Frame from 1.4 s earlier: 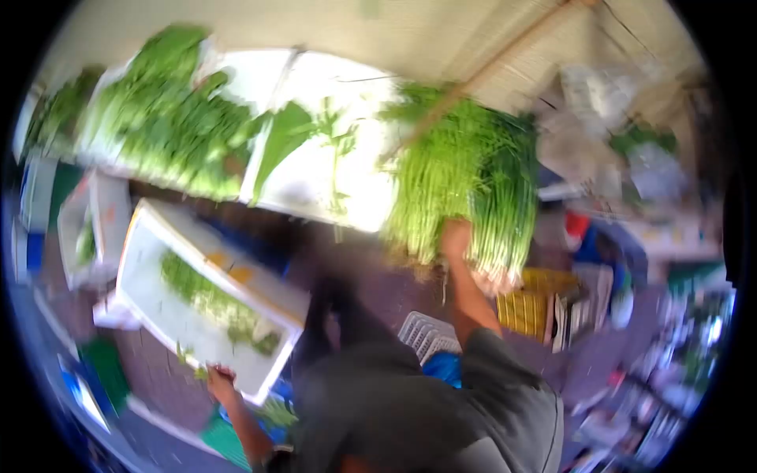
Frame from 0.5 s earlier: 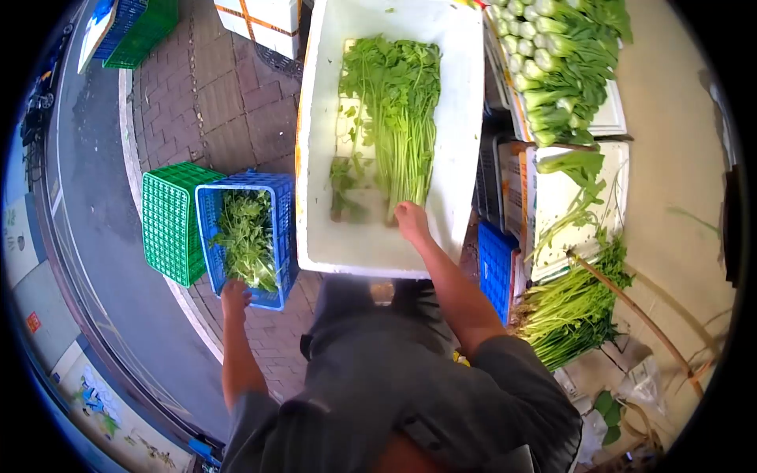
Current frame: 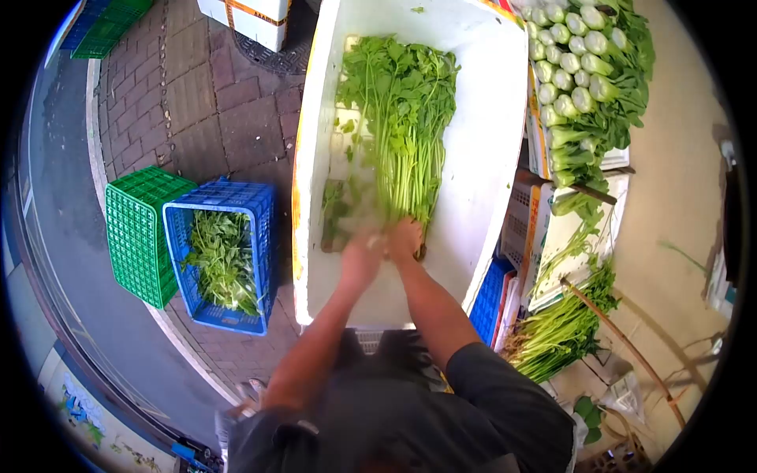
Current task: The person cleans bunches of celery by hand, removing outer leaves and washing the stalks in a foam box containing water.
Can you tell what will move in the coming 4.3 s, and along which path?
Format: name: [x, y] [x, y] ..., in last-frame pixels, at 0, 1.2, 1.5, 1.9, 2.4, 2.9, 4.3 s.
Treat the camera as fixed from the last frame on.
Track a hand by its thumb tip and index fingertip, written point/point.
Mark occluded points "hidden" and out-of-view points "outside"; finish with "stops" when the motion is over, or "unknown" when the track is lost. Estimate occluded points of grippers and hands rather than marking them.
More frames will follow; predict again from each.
large leafy celery bunch: [402, 132] [398, 158] [401, 148] [417, 161] [414, 195] [413, 211] [425, 216]
left hand: [380, 244]/[371, 231] [386, 231]/[386, 229] [398, 235]/[389, 228] [434, 255]/[416, 231] [393, 249]/[394, 239] [443, 261]/[421, 245] [435, 294]/[433, 289]
right hand: [388, 223]/[406, 222] [405, 222]/[407, 219] [395, 217]/[396, 220] [410, 210]/[409, 204] [439, 273]/[435, 240] [414, 285]/[430, 252] [496, 242]/[497, 230]

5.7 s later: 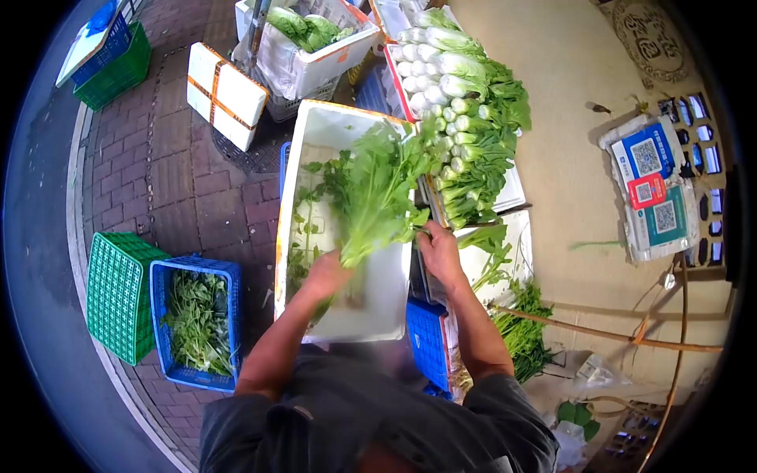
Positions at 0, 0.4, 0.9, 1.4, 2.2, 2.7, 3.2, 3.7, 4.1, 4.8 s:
large leafy celery bunch: [364, 225] [369, 231] [358, 231] [389, 209] [396, 230] [389, 236] [376, 247] [372, 253] [365, 260] [389, 266]
left hand: [350, 271]/[344, 256] [351, 279]/[341, 268] [351, 272]/[342, 258] [405, 229]/[379, 227] [416, 252]/[400, 244] [392, 253]/[389, 247] [348, 226]/[343, 227] [339, 237]/[336, 236] [335, 238]/[333, 244] [200, 315]/[196, 315]
right hand: [421, 236]/[420, 228] [436, 220]/[434, 214] [307, 272]/[302, 244] [378, 285]/[386, 260] [397, 291]/[393, 280] [395, 296]/[385, 284] [384, 312]/[373, 294] [390, 321]/[378, 305] [385, 331]/[376, 318] [417, 338]/[400, 320]

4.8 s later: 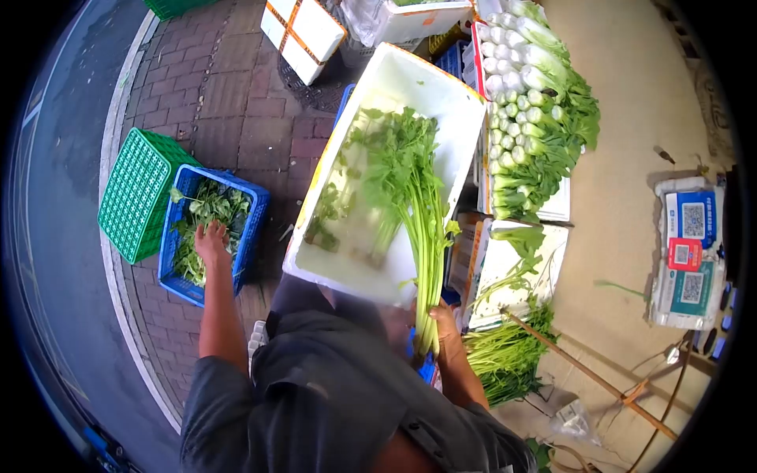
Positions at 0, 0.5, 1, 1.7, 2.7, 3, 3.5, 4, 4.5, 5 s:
large leafy celery bunch: [422, 231] [451, 253] [488, 309] [520, 390] [498, 363] [507, 351] stops
leafy celery bunch: [388, 203] [388, 203] [388, 203] [388, 203] [388, 203] [388, 203] [388, 203] [405, 172] [396, 176] [393, 176]
left hand: [212, 222]/[209, 221] [414, 239]/[407, 237] [506, 322]/[503, 321] [529, 404]/[527, 396] [466, 378]/[468, 373] [482, 366]/[481, 360] [387, 242]/[385, 237] [368, 235]/[363, 233] [364, 220]/[360, 223] [365, 228]/[358, 226]
right hand: [429, 311]/[417, 288] [441, 335]/[438, 309] [441, 389]/[447, 370] [475, 401]/[478, 396] [473, 377]/[470, 382] [480, 383]/[480, 386] [435, 295]/[435, 288] [382, 235]/[385, 238] [376, 238]/[378, 238] [365, 233]/[370, 237]

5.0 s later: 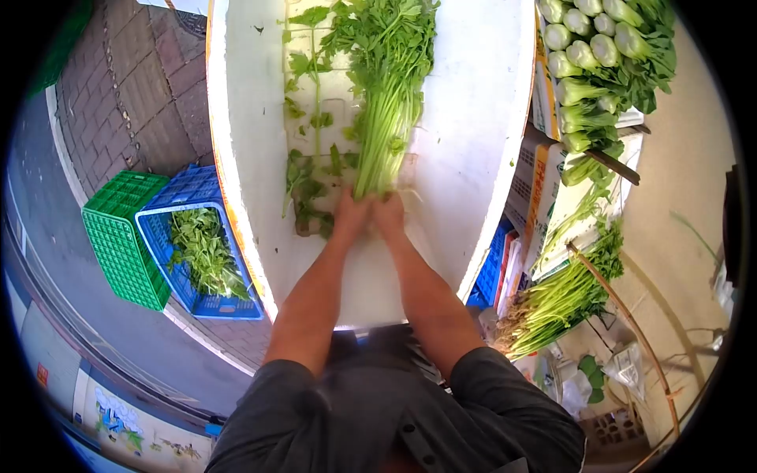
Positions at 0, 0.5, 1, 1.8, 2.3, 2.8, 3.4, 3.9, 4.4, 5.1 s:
leafy celery bunch: [386, 106] [385, 122] [388, 118] [401, 174] [404, 210] [412, 188] [442, 215] [354, 242] [301, 320] [325, 368]
thin celery sprig: hidden hidden hidden hidden hidden hidden hidden [650, 448] [569, 390] [559, 384]
left hand: [370, 195]/[360, 189] [369, 196]/[375, 199] [390, 218]/[391, 217] [430, 301]/[398, 256] [373, 274]/[362, 247] [457, 260]/[439, 228] [469, 383]/[479, 339] [392, 445]/[403, 406] [349, 454]/[351, 437] outside/[356, 443]
right hand: [373, 196]/[383, 194] [382, 213]/[378, 209] [374, 237]/[386, 219] [402, 222]/[394, 197] [396, 255]/[396, 235] [414, 325]/[457, 286] [587, 434]/[597, 441] [563, 445]/[575, 462] [488, 414]/[492, 397] [545, 384]/[550, 385]

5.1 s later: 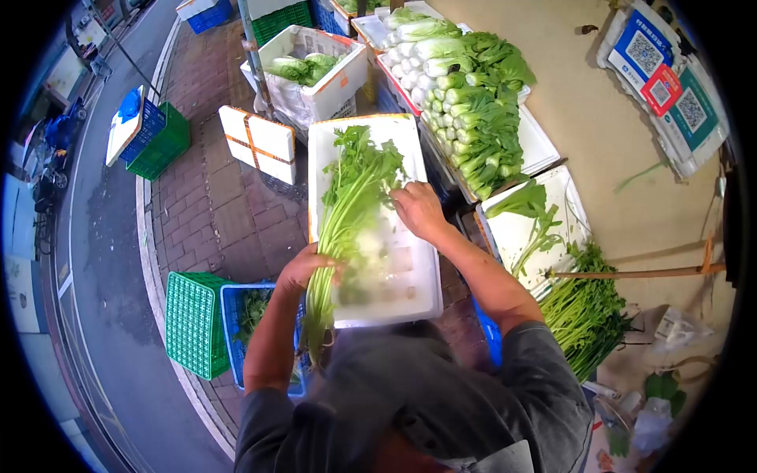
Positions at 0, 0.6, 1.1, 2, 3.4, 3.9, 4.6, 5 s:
leafy celery bunch: [341, 231] [336, 245] [341, 248] [338, 260] [352, 259] [335, 246] [308, 237] [314, 238]
thin celery sprig: [393, 192] [385, 208] [434, 211] hidden hidden [400, 243] [198, 330] hidden
left hand: [333, 261]/[346, 253] [335, 273]/[341, 269] [338, 276]/[349, 271] [328, 269]/[354, 271] [353, 277]/[365, 265] [340, 268]/[347, 258] [301, 267]/[316, 253] [309, 266]/[327, 249]
right hand: [399, 203]/[393, 196] [401, 201]/[404, 199] [428, 190]/[429, 190] [377, 228]/[374, 223] [367, 217]/[367, 216] [381, 204]/[381, 203] [255, 302]/[245, 285] [334, 227]/[332, 233]

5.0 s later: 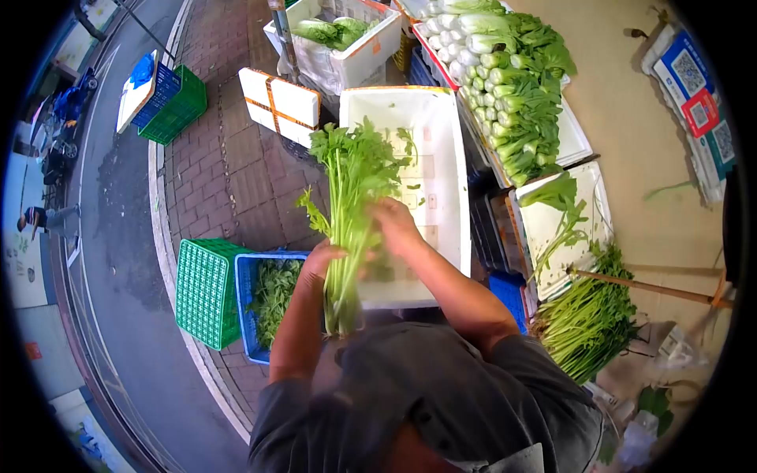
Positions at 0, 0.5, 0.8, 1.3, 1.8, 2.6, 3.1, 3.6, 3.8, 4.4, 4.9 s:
leafy celery bunch: [350, 219] [359, 223] [357, 222] [345, 234] [336, 234] [352, 232] [352, 233] [361, 231] [360, 229] [363, 237] [362, 237]
small tuft of celery leaves: hidden hidden hidden [415, 182] [451, 181] [434, 190] hidden hidden hidden hidden hidden
small celery leaf sprig: hidden hidden hidden hidden hidden hidden hidden hidden hidden [412, 185] [426, 196]
left hand: [345, 250]/[363, 231] [354, 249]/[368, 231] [357, 248]/[365, 234] [336, 275]/[346, 259] [331, 277]/[339, 267] [349, 274]/[357, 252] [352, 279]/[358, 265] [355, 276]/[362, 268] [352, 274]/[365, 263] [360, 273]/[368, 262] [361, 275]/[365, 269]
right hand: [372, 207]/[369, 213] [387, 213]/[384, 213] [373, 209]/[369, 211] [406, 194]/[404, 192] [438, 181]/[434, 185] [420, 191]/[418, 193] [373, 220]/[368, 202] [377, 229]/[375, 213] [392, 222]/[393, 209] [403, 212]/[399, 200] [414, 229]/[411, 217]

